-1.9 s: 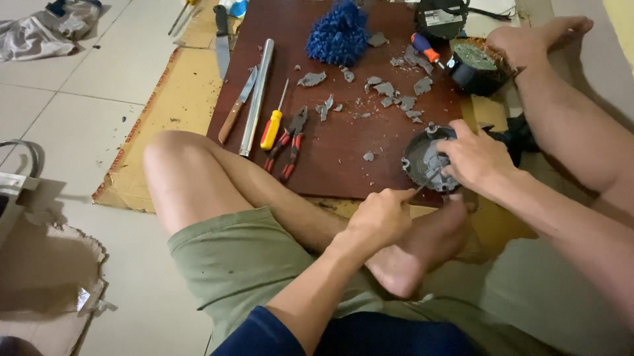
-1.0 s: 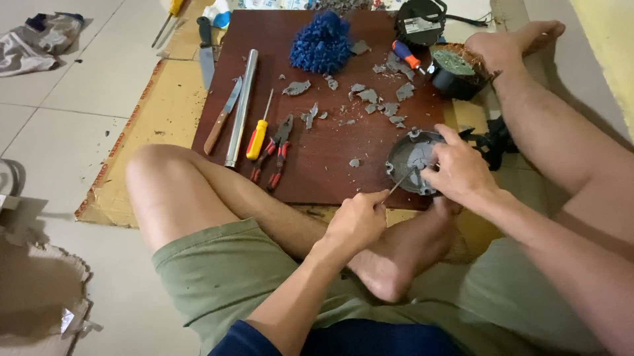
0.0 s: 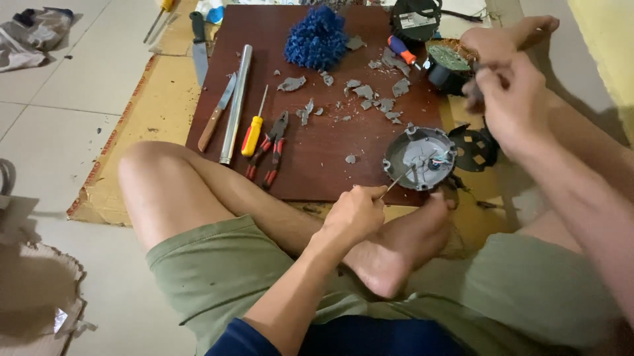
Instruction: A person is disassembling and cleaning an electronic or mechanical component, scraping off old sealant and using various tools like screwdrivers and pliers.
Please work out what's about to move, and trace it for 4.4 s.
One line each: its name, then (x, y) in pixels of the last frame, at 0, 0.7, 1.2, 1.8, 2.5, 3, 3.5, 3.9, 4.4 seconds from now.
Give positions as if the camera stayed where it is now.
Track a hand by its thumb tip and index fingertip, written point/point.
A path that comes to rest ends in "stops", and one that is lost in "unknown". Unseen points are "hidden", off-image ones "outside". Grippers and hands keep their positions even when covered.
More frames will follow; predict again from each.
round black metal motor housing: (419, 158) (420, 162) (417, 161) (422, 151) (418, 159) (412, 165) (410, 163) (410, 164) (412, 170)
long screwdriver with translucent blue handle: (388, 189) (405, 191) (418, 193) (416, 184) (405, 180) (402, 179) (385, 192) stops
left hand: (372, 202)/(386, 191) (405, 207)/(404, 201) (409, 199)/(416, 196) (407, 198)/(416, 187) (397, 189)/(402, 182) (389, 199)/(400, 186) (367, 211)/(377, 200) stops
right hand: (482, 73)/(479, 66) (443, 127)/(448, 142) (445, 126)/(449, 136) (452, 120)/(453, 142) (453, 135)/(458, 157) (438, 162)/(435, 157) (428, 166)/(435, 159) (430, 167)/(430, 161) (425, 168)/(434, 173)

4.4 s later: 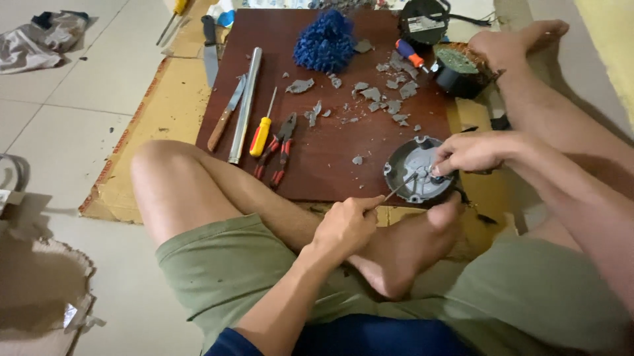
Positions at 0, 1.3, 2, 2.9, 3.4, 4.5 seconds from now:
long screwdriver with translucent blue handle: (389, 196) (400, 190) (400, 191) (408, 202) stops
left hand: (374, 210)/(385, 203) (374, 213)/(395, 195) (377, 206)/(393, 199) (390, 211)/(403, 212) (399, 214)/(406, 215) (388, 228)/(400, 225)
right hand: (432, 170)/(441, 175) (449, 97)/(438, 93) (474, 57)/(476, 46) (436, 138)/(431, 148) (441, 142)/(435, 152) (432, 144)/(427, 154)

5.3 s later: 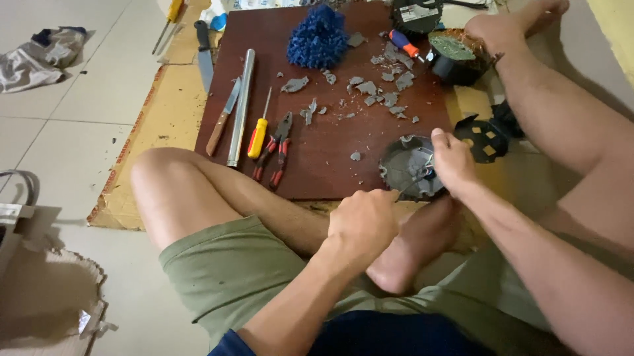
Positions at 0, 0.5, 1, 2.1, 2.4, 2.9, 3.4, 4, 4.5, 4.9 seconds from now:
round black metal motor housing: (412, 168) (411, 171) (399, 158) (372, 178) (372, 173) (375, 175) (376, 177) (351, 181) stops
long screwdriver with translucent blue handle: (402, 194) (361, 180) (356, 134) (349, 154) stops
black sleeved cable with coloured wires: hidden (450, 152) (437, 147) (397, 159) (398, 161) (399, 159) (401, 161) (379, 172) stops
left hand: (382, 211)/(395, 208) (348, 191)/(360, 186) (377, 188)/(354, 137) (397, 164)/(380, 168) (397, 156)/(376, 162) (395, 158)/(379, 164) (395, 160)/(385, 164) (370, 172)/(355, 174) (385, 176)/(368, 173) (375, 173)/(359, 173)
right hand: (432, 130)/(432, 141) (459, 162)/(437, 149) (427, 165)/(409, 149) (394, 172)/(392, 159) (393, 173)/(398, 166) (398, 174)/(395, 161) (401, 167)/(392, 161) (380, 184)/(373, 163) (386, 171)/(375, 148) (385, 180)/(371, 155)

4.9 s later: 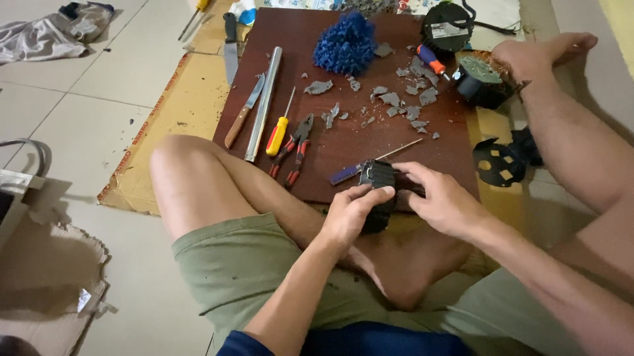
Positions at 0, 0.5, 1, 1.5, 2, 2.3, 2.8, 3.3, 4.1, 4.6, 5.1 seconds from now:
round black metal motor housing: (377, 194) (379, 192) (393, 179) (395, 180) (394, 179) (394, 179) (394, 179) (396, 182) (411, 184) (402, 186) (400, 186)
black sleeved cable with coloured wires: (406, 184) (406, 180) (417, 173) (418, 175) (417, 172) (419, 173) (419, 167) (425, 171) (460, 197) (454, 184) (445, 188)
left hand: (400, 188)/(378, 186) (406, 187)/(385, 183) (423, 171)/(406, 173) (417, 173)/(403, 176) (417, 171)/(406, 178) (417, 172)/(405, 178) (416, 171)/(404, 175) (419, 174)/(405, 179) (436, 187)/(418, 181) (420, 180)/(407, 180) (418, 179)/(407, 185)
right hand: (405, 195)/(392, 168) (403, 189)/(397, 162) (418, 179)/(411, 149) (418, 173)/(421, 180) (424, 191)/(413, 161) (425, 182)/(420, 178) (418, 169)/(411, 156) (428, 179)/(417, 174) (492, 220)/(502, 231) (508, 174)/(489, 191) (516, 155)/(500, 177)

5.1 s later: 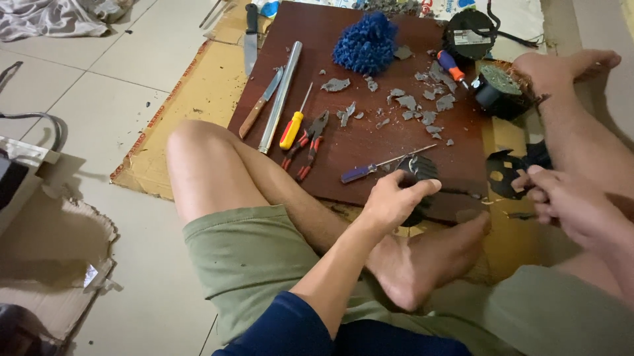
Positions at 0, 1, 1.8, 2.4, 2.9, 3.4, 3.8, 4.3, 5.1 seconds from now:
round black metal motor housing: (417, 188) (414, 187) (410, 197) (420, 198) (421, 202) (429, 175) (421, 172) (417, 167) (417, 168)
black sleeved cable with coloured wires: (463, 194) (446, 185) (440, 192) (452, 188) (453, 188) (392, 161) (386, 162) (368, 164) (461, 178)
left hand: (437, 182)/(423, 188) (432, 181)/(431, 183) (408, 187)/(413, 189) (419, 180)/(408, 193) (421, 190)/(408, 190) (411, 165)/(399, 172) (418, 163)/(404, 174) (399, 161)/(390, 171) (400, 174)/(396, 174)
right hand: (534, 167)/(515, 188) (441, 185)/(448, 197) (437, 193)/(433, 198) (455, 179)/(451, 189) (427, 177)/(451, 187) (454, 161)/(471, 167) (444, 174)/(459, 184) (440, 166)/(454, 174) (465, 161)/(464, 166)

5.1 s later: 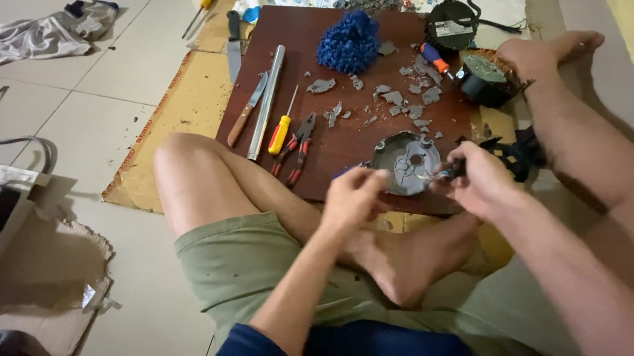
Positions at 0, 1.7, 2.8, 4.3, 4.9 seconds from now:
black sleeved cable with coloured wires: (448, 171) hidden (382, 200) (431, 199) hidden
left hand: (385, 173)/(382, 173) (338, 180)/(342, 184) (376, 197)/(370, 198) (345, 166)/(349, 173) (347, 171)/(352, 176)

